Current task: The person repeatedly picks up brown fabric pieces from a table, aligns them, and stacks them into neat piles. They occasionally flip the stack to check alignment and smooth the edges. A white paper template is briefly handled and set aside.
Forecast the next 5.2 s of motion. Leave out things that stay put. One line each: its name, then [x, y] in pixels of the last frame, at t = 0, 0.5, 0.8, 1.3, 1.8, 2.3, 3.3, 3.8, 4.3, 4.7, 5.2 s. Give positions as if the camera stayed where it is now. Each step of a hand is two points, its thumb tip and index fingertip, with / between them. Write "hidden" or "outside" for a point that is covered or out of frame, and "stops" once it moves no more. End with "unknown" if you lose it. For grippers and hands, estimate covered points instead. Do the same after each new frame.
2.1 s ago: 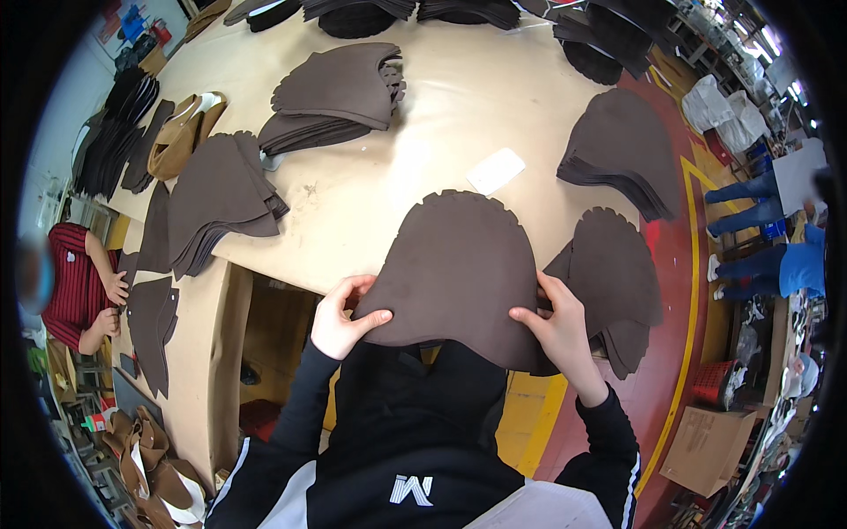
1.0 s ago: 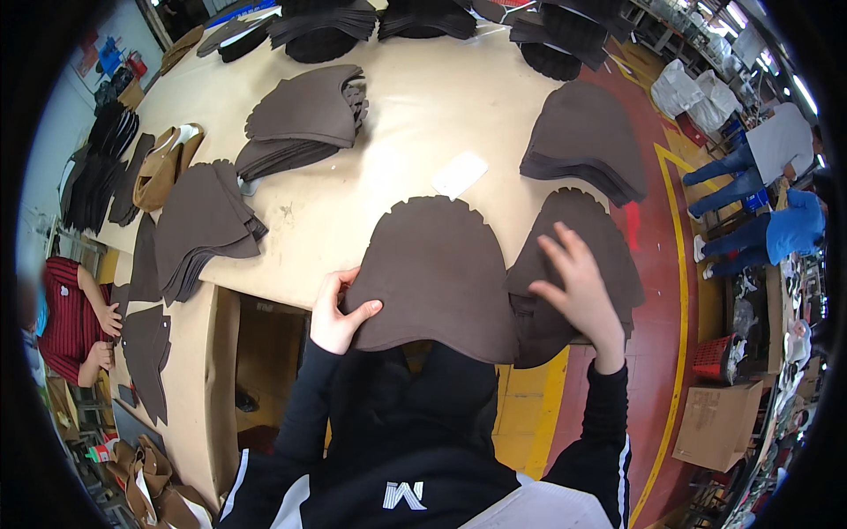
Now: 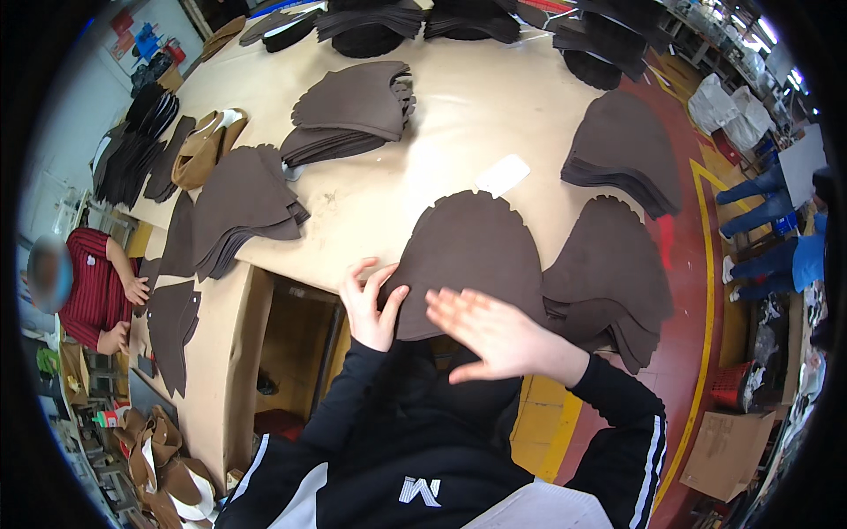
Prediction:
brown fabric piece: [470, 258] [499, 247] [602, 257] [602, 257] [602, 257] hidden hidden hidden hidden hidden hidden
brown fabric piece: hidden [465, 268] [465, 268] [465, 268] [494, 281] [617, 262] stops
brown fabric piece: hidden hidden hidden hidden [440, 224] [440, 224] [327, 236] [325, 233] hidden hidden hidden
brown fabric piece: hidden hidden hidden hidden hidden hidden [448, 272] [448, 272] [322, 225] [317, 218] [317, 218]
brown fabric piece: hidden hidden hidden hidden hidden hidden hidden hidden [444, 268] [444, 268] [428, 261]
left hand: [405, 289]/[392, 266] [383, 309]/[366, 264] [413, 298]/[397, 265] [393, 282]/[391, 262] [405, 287]/[407, 260] [425, 296]/[404, 262] [276, 240]/[264, 218] [402, 308]/[387, 284] [270, 248]/[257, 230] [405, 315]/[384, 298] [336, 262]/[333, 256]
right hand: [456, 375]/[438, 308] [564, 293]/[586, 252] [649, 266]/[673, 235] [432, 368]/[417, 304] [549, 274]/[566, 229] [676, 274]/[693, 245] [487, 290]/[480, 246] [459, 402]/[431, 352] [465, 299]/[458, 236] [467, 391]/[432, 320] [486, 199]/[477, 169]

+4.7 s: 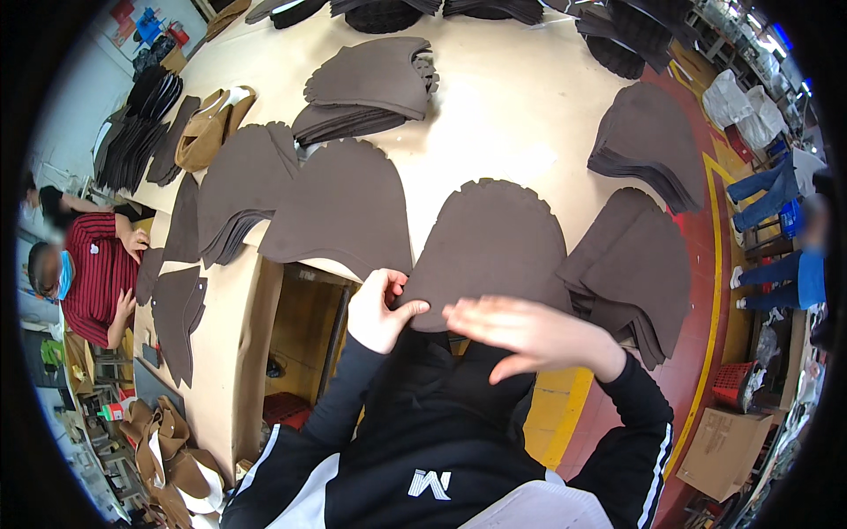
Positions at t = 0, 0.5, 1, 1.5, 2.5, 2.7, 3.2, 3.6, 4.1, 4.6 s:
brown fabric piece: [490, 254] [457, 250] [331, 198] [331, 198] hidden hidden hidden hidden hidden hidden
brown fabric piece: hidden [542, 310] [542, 310] [443, 248] [348, 203] [348, 203] hidden hidden hidden hidden
brown fabric piece: hidden hidden hidden [533, 293] [504, 264] [488, 259] [350, 203] [330, 204] hidden hidden
brown fabric piece: hidden hidden hidden hidden hidden hidden [493, 243] [493, 243] [340, 193] [333, 195]
left hand: [425, 303]/[404, 285] [354, 247]/[350, 241] [366, 272]/[356, 249] [328, 246]/[333, 245] [428, 284]/[407, 254] [379, 265]/[372, 233] [321, 255]/[308, 224] [444, 292]/[422, 254] [286, 212]/[270, 178] [442, 291]/[422, 261]
right hand: [492, 386]/[457, 311] [516, 186]/[506, 153] [468, 356]/[451, 301] [507, 206]/[501, 163] [527, 195]/[521, 159] [505, 219]/[498, 173] [451, 326]/[434, 270] [498, 358]/[488, 305] [498, 243]/[497, 186] [508, 372]/[482, 328]

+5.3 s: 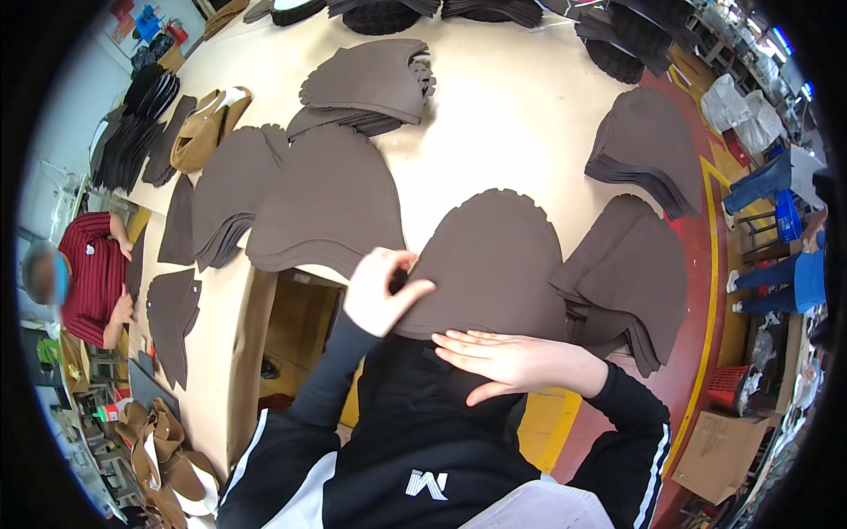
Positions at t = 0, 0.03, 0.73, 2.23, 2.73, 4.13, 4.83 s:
brown fabric piece: [490, 264] [490, 264] [336, 195] [324, 190] hidden hidden hidden
brown fabric piece: hidden hidden [475, 277] [463, 242] [336, 196] hidden hidden
stack of brown fabric pieces: hidden hidden hidden hidden hidden [343, 199] [382, 184]
left hand: [416, 281]/[398, 251] [439, 290]/[419, 259] [280, 188]/[263, 165] [391, 249]/[379, 228] [417, 315]/[415, 279] [286, 211]/[258, 194] [351, 247]/[349, 210]
right hand: [471, 392]/[444, 336] [476, 397]/[447, 344] [486, 261]/[488, 199] [547, 275]/[536, 222] [460, 353]/[453, 282] [544, 322]/[535, 269] [519, 307]/[521, 235]

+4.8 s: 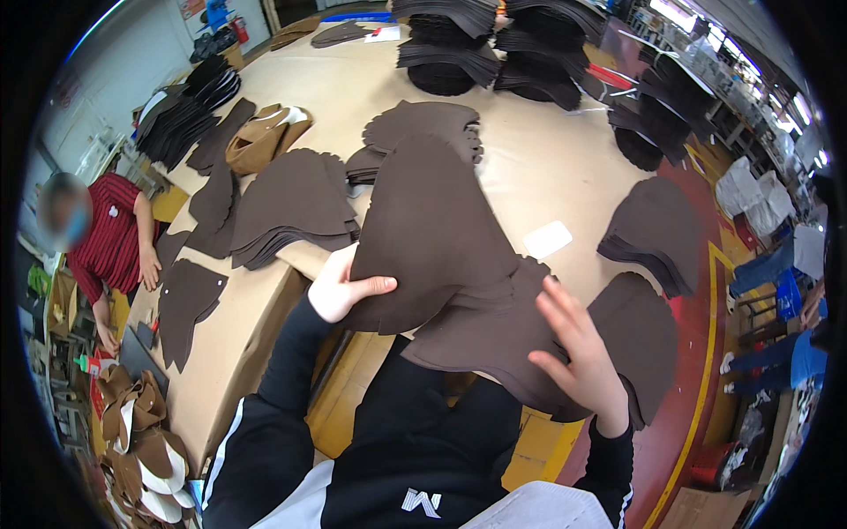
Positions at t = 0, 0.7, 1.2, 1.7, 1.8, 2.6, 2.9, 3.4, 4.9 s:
stack of brown fabric pieces: [426, 238] [519, 297] [474, 342] [628, 331] [628, 332] [634, 325] stops
left hand: [395, 285]/[398, 254] [458, 308]/[449, 253] [443, 298]/[454, 277] [448, 340]/[438, 296] [456, 346]/[439, 296] [433, 306]/[434, 296] [431, 310]/[432, 298] [382, 289]/[384, 262] [421, 322]/[424, 308]
right hand: [528, 359]/[540, 298] [551, 344]/[606, 287] [555, 355]/[569, 321] [650, 372]/[665, 359] [650, 376]/[665, 362] [500, 319]/[518, 268] [456, 424]/[443, 371] [496, 322]/[509, 274] [531, 344]/[530, 287]

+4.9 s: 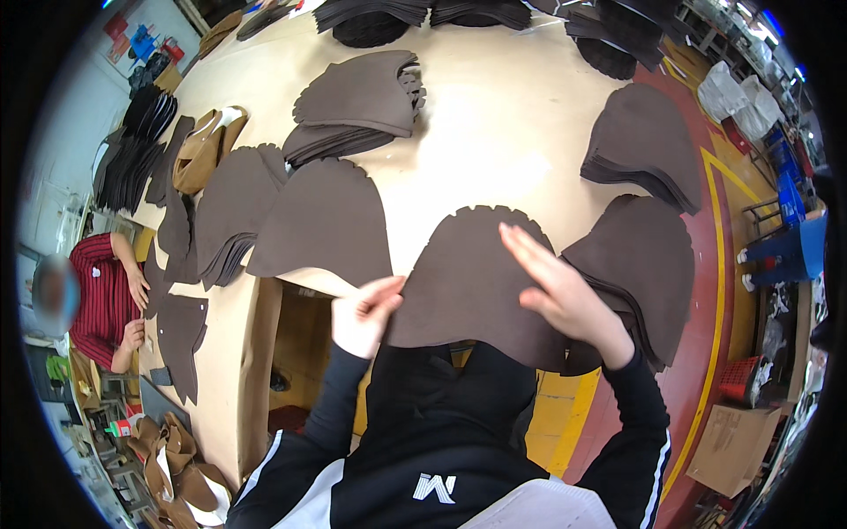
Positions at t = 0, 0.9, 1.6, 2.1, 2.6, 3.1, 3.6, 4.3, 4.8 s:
brown fabric piece: [476, 284] [417, 248] [334, 228] hidden hidden hidden hidden hidden hidden
brown fabric piece: hidden [525, 310] [525, 310] [337, 214] [333, 219] [333, 219] [333, 219] hidden hidden
brown fabric piece: hidden hidden hidden [489, 287] [489, 287] [479, 287] [481, 291] [327, 214] [327, 214]
brown fabric piece: hidden hidden hidden hidden hidden hidden hidden [484, 271] [432, 250]
left hand: [397, 296]/[397, 280] [340, 288]/[329, 255] [428, 331]/[411, 312] [261, 250]/[254, 234] [411, 319]/[399, 303] [418, 322]/[400, 302] [413, 315]/[409, 316] [343, 300]/[352, 305] [326, 284]/[326, 255]
right hand: [517, 304]/[507, 235] [495, 247]/[495, 203] [493, 383]/[472, 316] [479, 271]/[483, 222] [478, 392]/[459, 332] [525, 294]/[527, 235] [537, 287]/[538, 233] [457, 379]/[444, 310] [541, 294]/[542, 239]

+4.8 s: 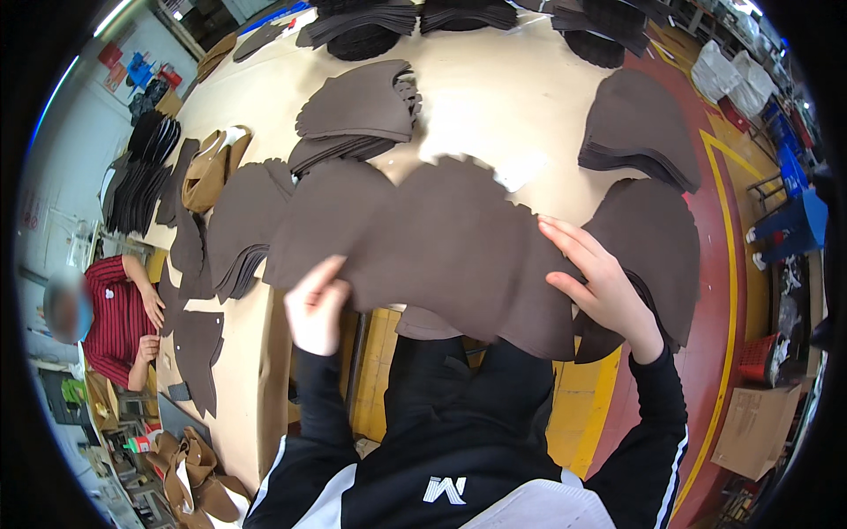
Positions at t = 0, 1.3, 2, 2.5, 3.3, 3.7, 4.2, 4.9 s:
brown fabric piece: [439, 249] [332, 223] hidden hidden hidden hidden hidden hidden
brown fabric piece: [540, 304] [480, 274] [337, 215] [337, 215] hidden hidden hidden hidden
brown fabric piece: hidden hidden [496, 271] [428, 240] [349, 214] hidden hidden hidden
brown fabric piece: hidden hidden hidden [534, 276] [534, 276] [396, 219] [357, 207] [357, 207]
brown fabric piece: hidden hidden hidden hidden hidden [502, 282] [502, 282] [489, 295]
left hand: [338, 288]/[336, 260] [405, 300]/[401, 277] [439, 338]/[418, 304] [334, 278]/[327, 258] [444, 331]/[429, 312] [303, 264]/[292, 242] [443, 344]/[423, 307] [432, 312]/[433, 295]
right hand: [548, 281]/[543, 226] [559, 312]/[544, 287] [498, 391]/[461, 348] [541, 389]/[496, 349] [507, 345]/[499, 288] [539, 325]/[516, 279] [502, 392]/[457, 358] [544, 302]/[544, 256]

